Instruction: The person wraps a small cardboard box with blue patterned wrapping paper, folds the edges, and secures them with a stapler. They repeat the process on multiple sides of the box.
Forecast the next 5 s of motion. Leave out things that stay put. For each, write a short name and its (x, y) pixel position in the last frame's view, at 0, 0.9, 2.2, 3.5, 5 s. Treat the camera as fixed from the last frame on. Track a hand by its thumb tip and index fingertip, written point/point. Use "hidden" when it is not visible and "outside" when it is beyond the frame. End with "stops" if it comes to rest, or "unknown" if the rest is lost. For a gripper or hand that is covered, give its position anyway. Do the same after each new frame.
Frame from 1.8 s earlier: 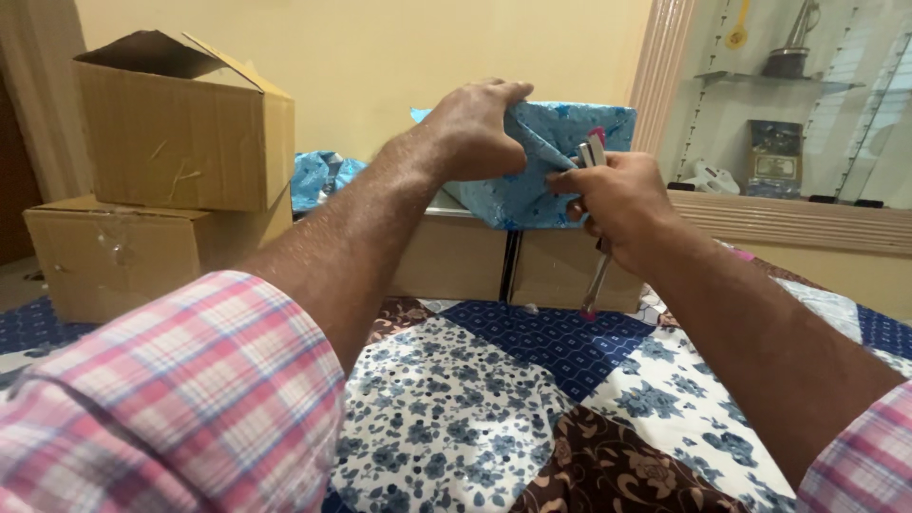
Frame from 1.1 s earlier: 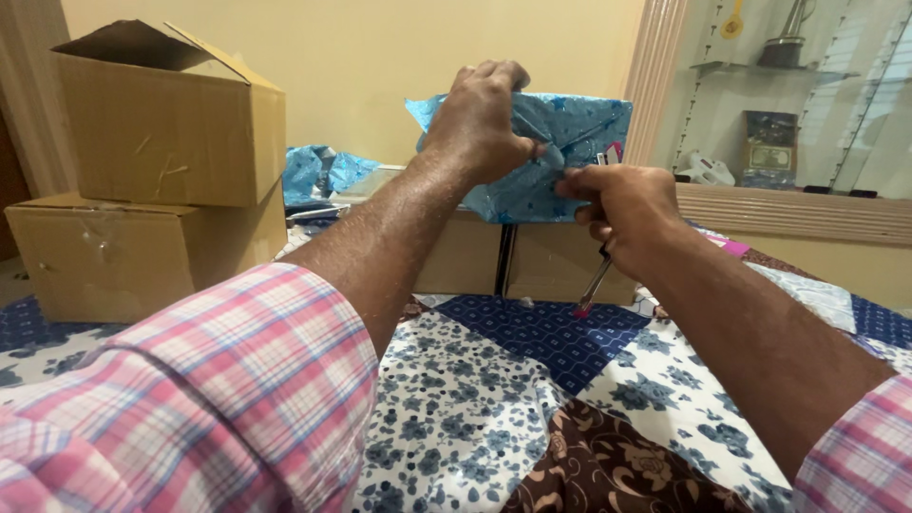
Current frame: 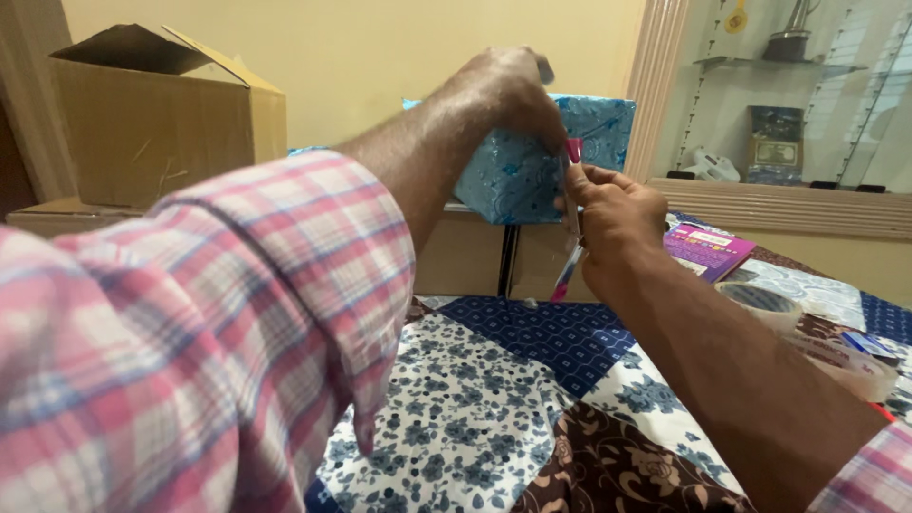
silver stapler with pink ends: (576, 224) (564, 238) (554, 230) (535, 251) (607, 236)
left hand: (562, 150)/(532, 90) (571, 166)/(540, 121) (556, 177)/(531, 137) (541, 146)/(531, 112) (548, 130)/(532, 115)
right hand: (568, 168)/(569, 169) (560, 173)/(564, 192) (561, 177)/(550, 201) (520, 212)/(515, 229) (615, 174)/(594, 190)

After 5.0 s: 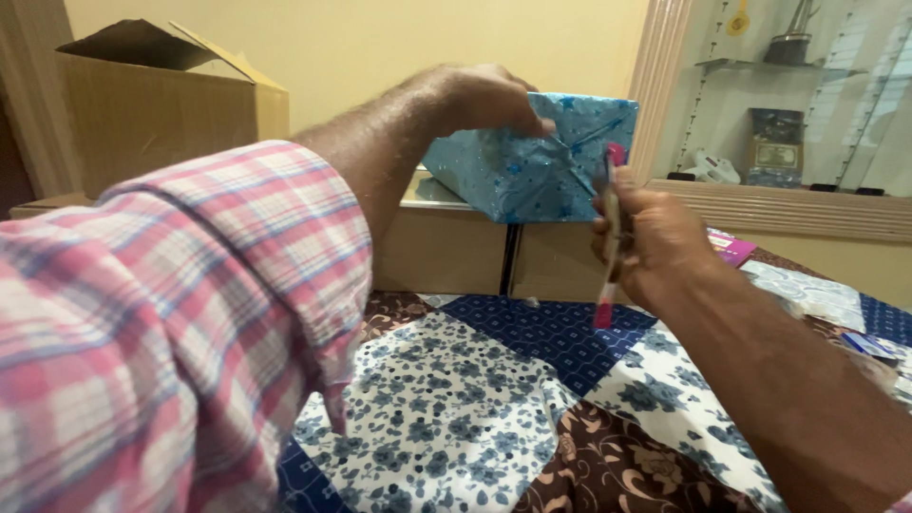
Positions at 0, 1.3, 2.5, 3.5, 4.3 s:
silver stapler with pink ends: (613, 237) (557, 200) (545, 203) (545, 205) (522, 218)
right hand: (621, 174)/(600, 190) (560, 156)/(567, 174) (548, 150)/(562, 179) (547, 141)/(568, 174) (530, 156)/(548, 167)

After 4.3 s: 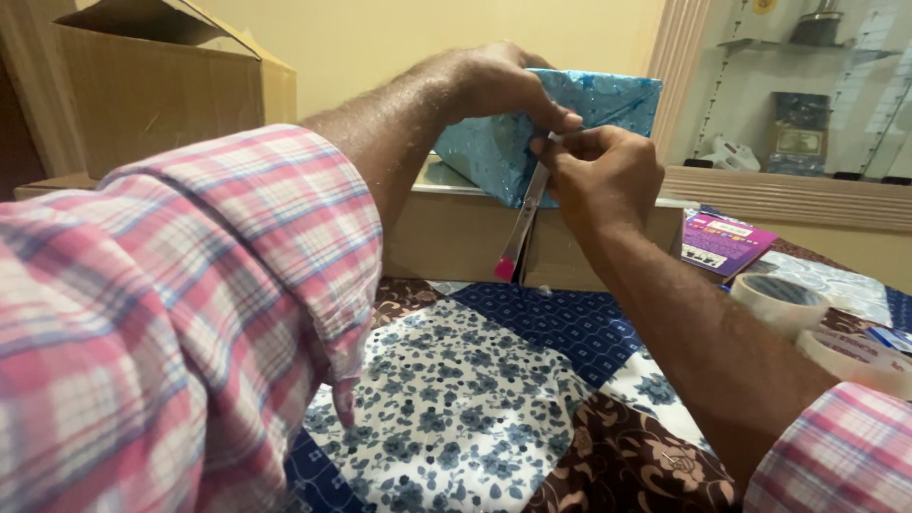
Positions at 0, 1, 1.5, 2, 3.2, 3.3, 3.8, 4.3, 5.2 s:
silver stapler with pink ends: (532, 204) (567, 226) (566, 226) (566, 227) (559, 225) (561, 228) (557, 219) (558, 231) (647, 339)
left hand: (568, 130)/(556, 92) (534, 192)/(506, 48) (549, 193)/(517, 64) (562, 172)/(518, 56) (551, 157)/(520, 63) (556, 158)/(525, 66) (549, 155)/(524, 70) (550, 107)/(526, 71) (550, 172)/(516, 68)
right hand: (541, 139)/(560, 151) (552, 188)/(566, 178) (542, 186)/(563, 180) (551, 183)/(563, 170) (545, 171)/(556, 158) (551, 173)/(560, 162) (549, 166)/(560, 159) (571, 174)/(580, 181) (658, 298)/(665, 320)

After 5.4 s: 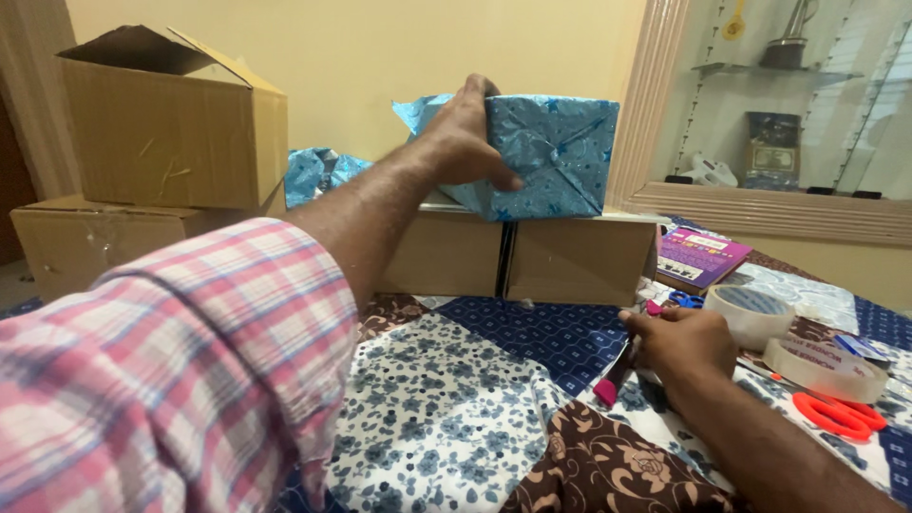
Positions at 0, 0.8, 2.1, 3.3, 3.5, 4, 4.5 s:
box wrapped in blue star-patterned paper: (524, 157) (491, 153) (491, 155) (528, 176) (539, 179) (547, 179) (575, 123)
left hand: (523, 185)/(498, 99) (423, 129)/(443, 94) (391, 79)/(440, 125) (491, 138)/(464, 148) (497, 151)/(464, 113) (515, 136)/(500, 100) (545, 10)/(525, 4)
right hand: (629, 319)/(650, 328) (637, 329)/(653, 318) (639, 282)/(651, 288) (580, 206)/(585, 186) (595, 170)/(592, 159) (606, 134)/(596, 124) (641, 105)/(635, 118)

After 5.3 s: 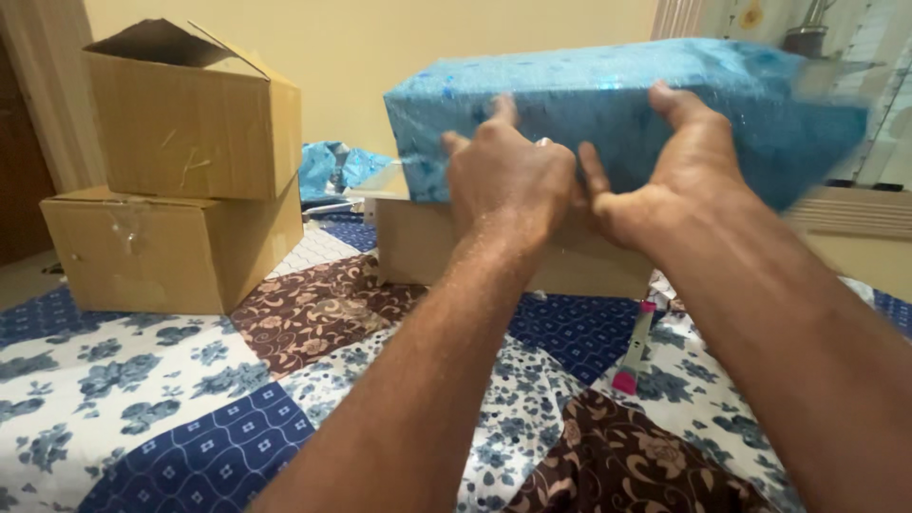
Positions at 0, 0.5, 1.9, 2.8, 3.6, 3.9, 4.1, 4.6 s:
box wrapped in blue star-patterned paper: (606, 128) (536, 152) (545, 147) (538, 164) (540, 156) (540, 155) (538, 163) (545, 165)
left hand: (540, 148)/(494, 93) (609, 62)/(534, 63) (578, 108)/(469, 55) (486, 95)/(478, 117) (440, 130)/(427, 138) (453, 37)/(416, 79) (493, 47)/(458, 72) (486, 127)/(461, 109)
right hand: (654, 78)/(644, 144) (533, 258)/(514, 267) (639, 145)/(626, 86) (601, 134)/(607, 147) (703, 129)/(697, 111) (659, 54)/(678, 67) (586, 63)/(620, 81) (598, 136)/(629, 130)

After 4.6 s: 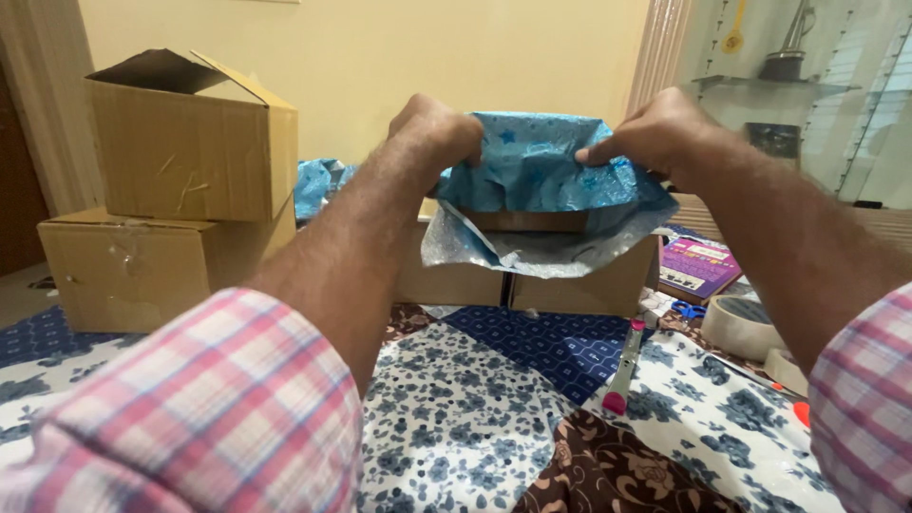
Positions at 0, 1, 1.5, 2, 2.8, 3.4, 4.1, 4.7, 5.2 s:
box wrapped in blue star-patterned paper: (536, 188) (539, 194) (536, 192) (537, 198) (549, 199) (552, 198) (545, 200) (540, 193) (538, 194)
left hand: (477, 153)/(453, 135) (517, 133)/(512, 101) (526, 177)/(520, 154) (547, 144)/(540, 107) (562, 142)/(534, 108) (565, 159)/(533, 114) (554, 175)/(534, 127) (513, 175)/(550, 114) (504, 186)/(523, 118)
right hand: (587, 161)/(616, 154) (574, 160)/(583, 118) (558, 166)/(545, 151) (553, 177)/(553, 171) (605, 158)/(627, 151) (580, 153)/(620, 142) (584, 176)/(616, 161) (567, 173)/(572, 116) (568, 179)/(568, 116)

